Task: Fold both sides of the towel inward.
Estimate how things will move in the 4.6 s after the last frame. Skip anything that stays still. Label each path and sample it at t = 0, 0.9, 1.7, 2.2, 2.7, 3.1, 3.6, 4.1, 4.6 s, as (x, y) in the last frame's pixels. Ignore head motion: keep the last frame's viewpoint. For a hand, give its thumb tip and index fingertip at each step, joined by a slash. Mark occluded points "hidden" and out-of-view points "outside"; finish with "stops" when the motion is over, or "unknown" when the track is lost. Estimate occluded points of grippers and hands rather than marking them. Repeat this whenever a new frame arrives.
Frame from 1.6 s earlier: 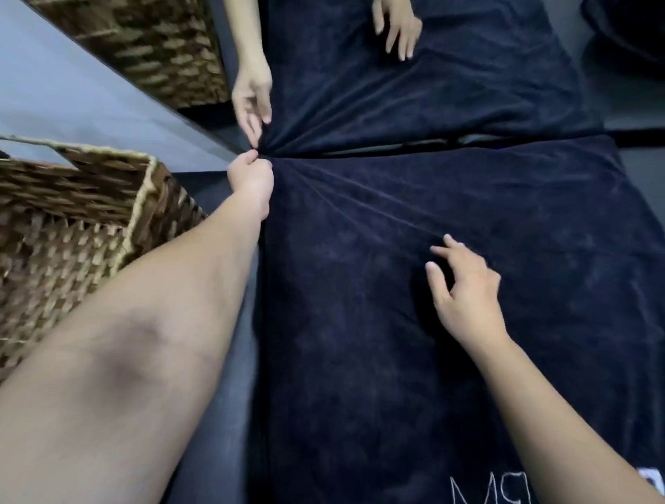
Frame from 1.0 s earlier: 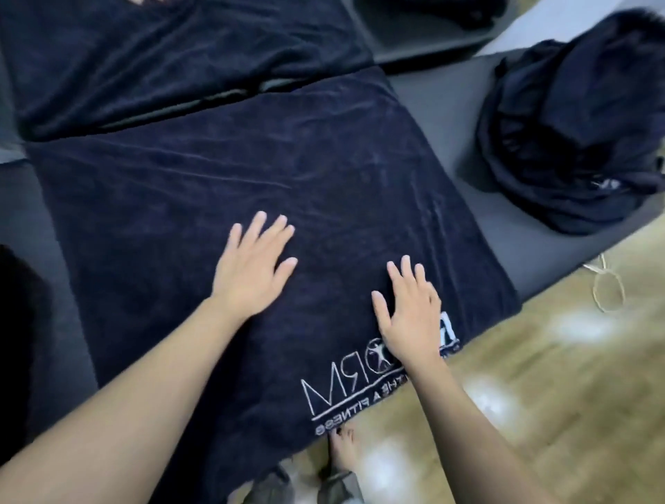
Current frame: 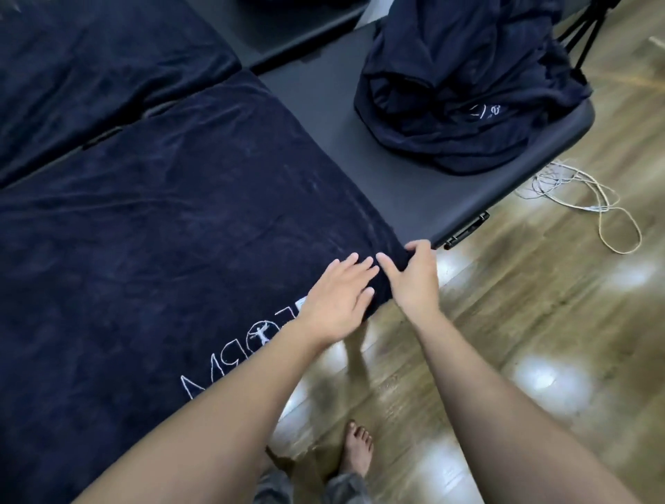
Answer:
navy towel with white logo: (166, 275) (208, 232) (236, 262) (156, 259) (98, 327) (91, 327) (105, 306) (109, 283) (109, 272)
left hand: (369, 289)/(376, 267) (349, 208)/(350, 200) (291, 137)/(307, 141) (226, 91)/(232, 78) outside outside outside/(7, 245) outside outside
right hand: (379, 256)/(401, 254) (361, 239)/(391, 231) (388, 237)/(403, 235) (353, 249)/(376, 255) outside outside (96, 197)/(114, 191) (117, 149)/(126, 143) (108, 110)/(115, 124)

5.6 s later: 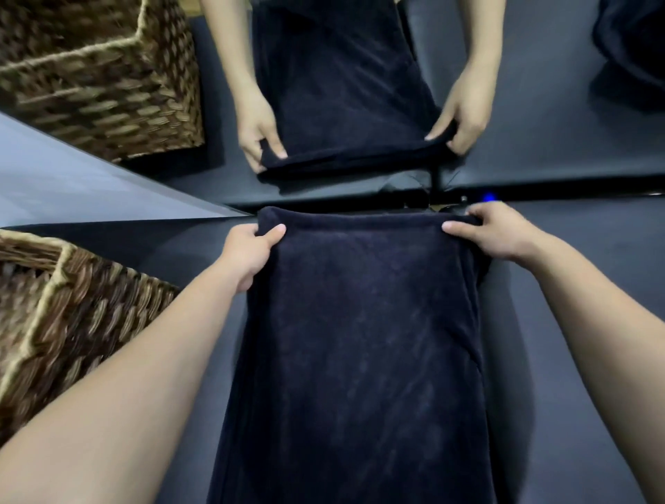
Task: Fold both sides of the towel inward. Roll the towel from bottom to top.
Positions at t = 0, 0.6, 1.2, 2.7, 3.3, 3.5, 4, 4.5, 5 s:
navy towel with white logo: (364, 374) (373, 371) (365, 398) outside outside outside (368, 496) (367, 478) (352, 481)
left hand: (286, 226)/(289, 234) (320, 267)/(317, 242) (324, 381)/(281, 353) outside outside outside outside outside outside
right hand: (441, 226)/(469, 235) (452, 209)/(461, 213) (380, 360)/(397, 324) outside outside outside outside outside outside

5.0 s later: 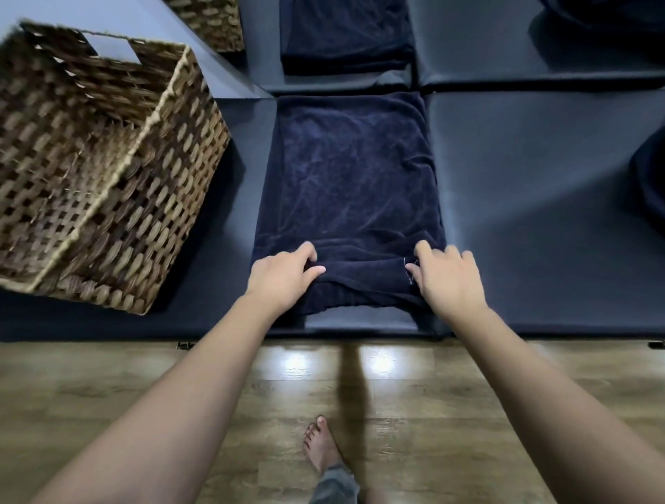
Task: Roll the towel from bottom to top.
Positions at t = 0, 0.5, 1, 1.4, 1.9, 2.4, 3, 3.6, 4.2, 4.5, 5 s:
navy towel with white logo: (351, 203) (349, 207) (350, 210) (350, 210) (348, 207) (349, 207) (349, 207) (347, 217) (348, 211) (349, 220) (343, 219)
left hand: (318, 264)/(307, 264) (326, 295)/(315, 289) (308, 267)/(296, 275) (293, 272)/(289, 282) (356, 305)/(353, 278) (345, 281)/(335, 248) (336, 278)/(327, 252) (334, 245)/(313, 272) (343, 288)/(328, 244) (342, 285)/(331, 256) (347, 240)/(320, 250)
right hand: (418, 264)/(428, 262) (405, 322)/(415, 291) (404, 302)/(428, 283) (425, 267)/(433, 280) (409, 257)/(420, 262) (375, 300)/(379, 267) (389, 272)/(405, 242) (387, 246)/(403, 260) (384, 240)/(399, 249) (378, 286)/(396, 258) (370, 242)/(397, 257)

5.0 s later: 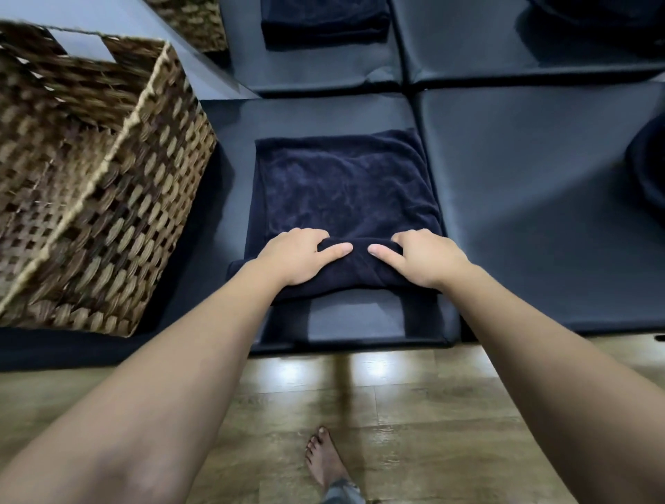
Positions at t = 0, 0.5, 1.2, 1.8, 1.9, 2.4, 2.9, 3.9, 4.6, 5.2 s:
navy towel with white logo: (343, 223) (343, 218) (341, 220) (341, 207) (344, 209) (342, 199) (335, 188) (335, 146) (338, 170) (337, 72)
left hand: (349, 246)/(320, 257) (351, 272)/(331, 239) (350, 260)/(335, 233) (339, 197)/(328, 220) (338, 192)/(331, 216) (334, 177)/(318, 200) (326, 153)/(321, 178) (337, 115)/(328, 136) (325, 193)/(315, 165) (307, 100)/(308, 47)
right hand: (374, 246)/(402, 261) (373, 230)/(393, 228) (358, 235)/(381, 240) (357, 229)/(376, 220) (358, 211)/(377, 217) (353, 167)/(364, 188) (349, 161)/(362, 182) (328, 154)/(335, 132) (353, 187)/(362, 162) (341, 107)/(362, 58)

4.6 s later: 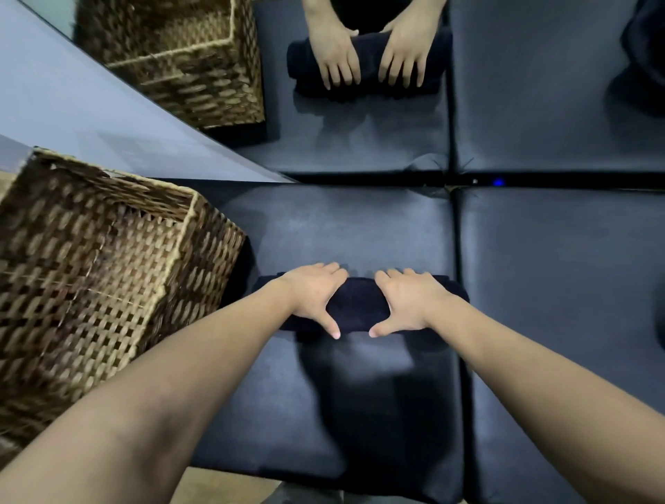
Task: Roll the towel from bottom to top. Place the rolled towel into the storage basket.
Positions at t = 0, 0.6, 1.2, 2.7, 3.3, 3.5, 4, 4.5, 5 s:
navy towel with white logo: (359, 301) (356, 248) outside (171, 233) (140, 227) (144, 227) (118, 242) stops
woven wicker basket: (104, 286) (104, 286) (104, 286) (148, 305) (124, 306) (126, 306) (70, 320) stops
left hand: (341, 336)/(337, 286) (326, 278)/(333, 215) outside (157, 234)/(154, 194) (123, 240)/(109, 208) (124, 236)/(113, 204) (90, 219)/(95, 177) (63, 179)/(63, 120) (319, 326)/(325, 258)
right hand: (370, 335)/(385, 292) (359, 294)/(391, 227) (15, 218)/(26, 148) (175, 257)/(207, 218) (155, 245)/(187, 208) (156, 243)/(193, 209) (131, 247)/(163, 217) (76, 204)/(111, 159) (371, 378)/(433, 325)

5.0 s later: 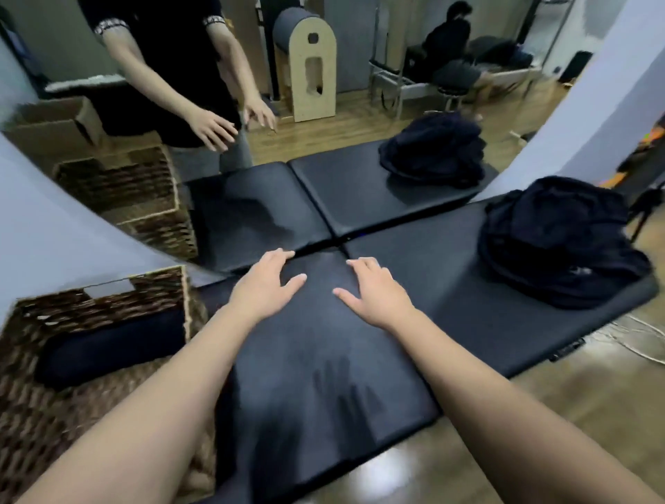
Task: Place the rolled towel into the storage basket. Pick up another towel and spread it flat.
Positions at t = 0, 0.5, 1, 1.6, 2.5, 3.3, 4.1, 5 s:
navy towel: (556, 234) (556, 234) (556, 234) (541, 223) (525, 209) (442, 277) (477, 232) (460, 209)
left hand: (304, 276)/(293, 252) (519, 272)/(502, 244) (566, 219)/(536, 208) (541, 197)/(517, 196) (420, 168)/(431, 175) (416, 181)/(406, 184) (483, 150)/(479, 155) (418, 132)/(406, 132)
right hand: (337, 288)/(351, 260) (532, 295)/(543, 271) (582, 236)/(591, 229) (570, 205)/(578, 202) (487, 196)/(506, 195) (439, 188)/(449, 202) (489, 200)/(476, 199) (484, 165)/(496, 160)

